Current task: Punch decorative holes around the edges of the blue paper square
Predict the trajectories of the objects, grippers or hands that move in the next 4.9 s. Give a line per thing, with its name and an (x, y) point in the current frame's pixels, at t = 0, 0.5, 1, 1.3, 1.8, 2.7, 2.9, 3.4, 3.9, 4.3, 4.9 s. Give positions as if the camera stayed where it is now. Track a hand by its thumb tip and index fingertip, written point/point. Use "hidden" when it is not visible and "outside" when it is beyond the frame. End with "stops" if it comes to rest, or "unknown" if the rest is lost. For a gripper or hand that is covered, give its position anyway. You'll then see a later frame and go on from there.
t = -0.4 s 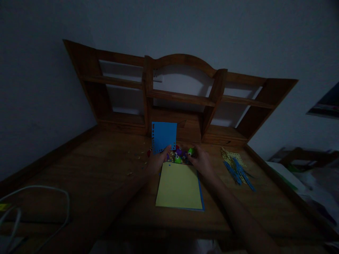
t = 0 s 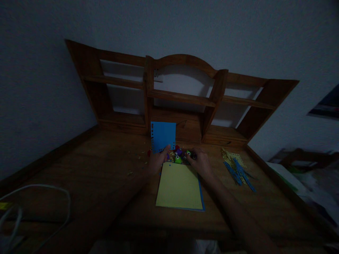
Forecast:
blue paper square: (163, 136) (160, 136) (169, 135) (165, 133) (156, 131) stops
left hand: (169, 146)/(165, 156) (168, 145)/(163, 156) (173, 147)/(169, 154) (168, 144)/(168, 155) (162, 141)/(164, 151) stops
right hand: (187, 154)/(188, 152) (187, 156)/(185, 151) (203, 149)/(203, 145) (200, 153)/(198, 150) (200, 154)/(196, 148) (199, 155)/(197, 152) (198, 154)/(197, 150) (197, 154)/(197, 149) (198, 155)/(197, 150) (199, 155)/(198, 151) (198, 154)/(197, 148)

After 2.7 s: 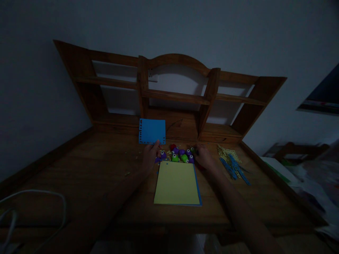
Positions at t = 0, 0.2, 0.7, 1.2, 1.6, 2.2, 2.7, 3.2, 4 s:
right hand: (195, 153)/(194, 150) (195, 152)/(194, 148) (194, 152)/(194, 147) (194, 152)/(194, 148) (195, 153)/(194, 149) (195, 152)/(194, 146) (195, 153)/(194, 149) (196, 150)/(197, 144) (195, 148)/(196, 141)

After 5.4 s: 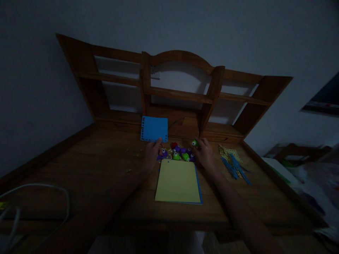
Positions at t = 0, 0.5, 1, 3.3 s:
blue paper square: (155, 129) (155, 129) (156, 129) (172, 131)
left hand: (160, 139)/(162, 148) (161, 139)/(163, 148) (164, 141)/(161, 152) (171, 148)/(171, 152)

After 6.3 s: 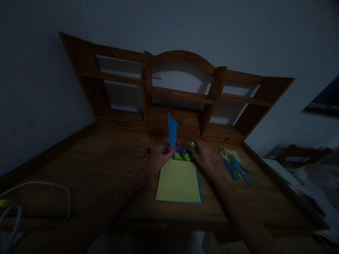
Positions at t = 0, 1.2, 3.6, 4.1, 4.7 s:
blue paper square: (173, 131) (163, 129) hidden (159, 128) (170, 133)
purple craft punch: (184, 151) (184, 151) (184, 151) (193, 146) (191, 147)
right hand: (193, 148)/(192, 142) (189, 149)/(188, 143) (193, 149)/(193, 150) (191, 146)/(193, 146) (189, 148)/(188, 144)

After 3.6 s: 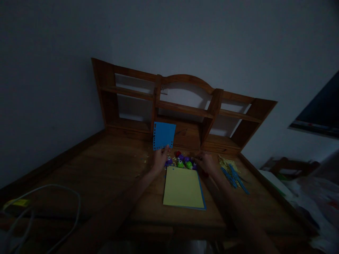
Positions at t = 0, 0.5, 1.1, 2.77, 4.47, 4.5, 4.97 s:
blue paper square: hidden (166, 137) (176, 142) (186, 141) (189, 145) stops
purple craft punch: (186, 160) (195, 155) (194, 155) (185, 159) stops
right hand: (194, 158)/(195, 159) (193, 155)/(195, 155) (192, 156)/(191, 153) (185, 164)/(187, 157) (185, 165)/(189, 159) (185, 164)/(189, 159) (189, 161)/(189, 161)

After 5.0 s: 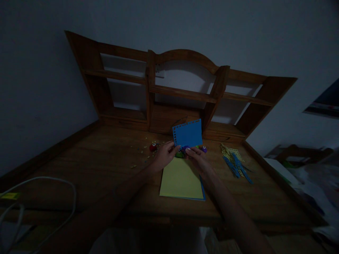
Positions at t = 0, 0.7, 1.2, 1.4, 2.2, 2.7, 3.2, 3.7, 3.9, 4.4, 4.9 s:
blue paper square: (188, 134) (188, 136) (188, 137) (188, 137) (189, 139) (188, 138) (181, 132) (163, 127) (156, 125) stops
purple craft punch: (186, 150) (186, 151) (186, 151) (185, 151) (185, 153) (184, 152) (184, 151) (189, 149) (191, 148) (192, 147) (186, 149)
left hand: (180, 147)/(179, 149) (181, 149)/(181, 151) (181, 150)/(182, 152) (181, 150)/(182, 153) (182, 151)/(182, 155) (182, 149)/(178, 156) (177, 145)/(174, 152) (166, 136)/(166, 144) stops
right hand: (187, 151)/(188, 151) (187, 151)/(188, 153) (187, 151)/(188, 153) (186, 151)/(187, 153) (187, 152)/(189, 155) (185, 152)/(188, 156) (183, 154)/(182, 151) (193, 145)/(187, 149) (195, 144)/(190, 148) (196, 145)/(191, 145) (185, 151)/(184, 148)

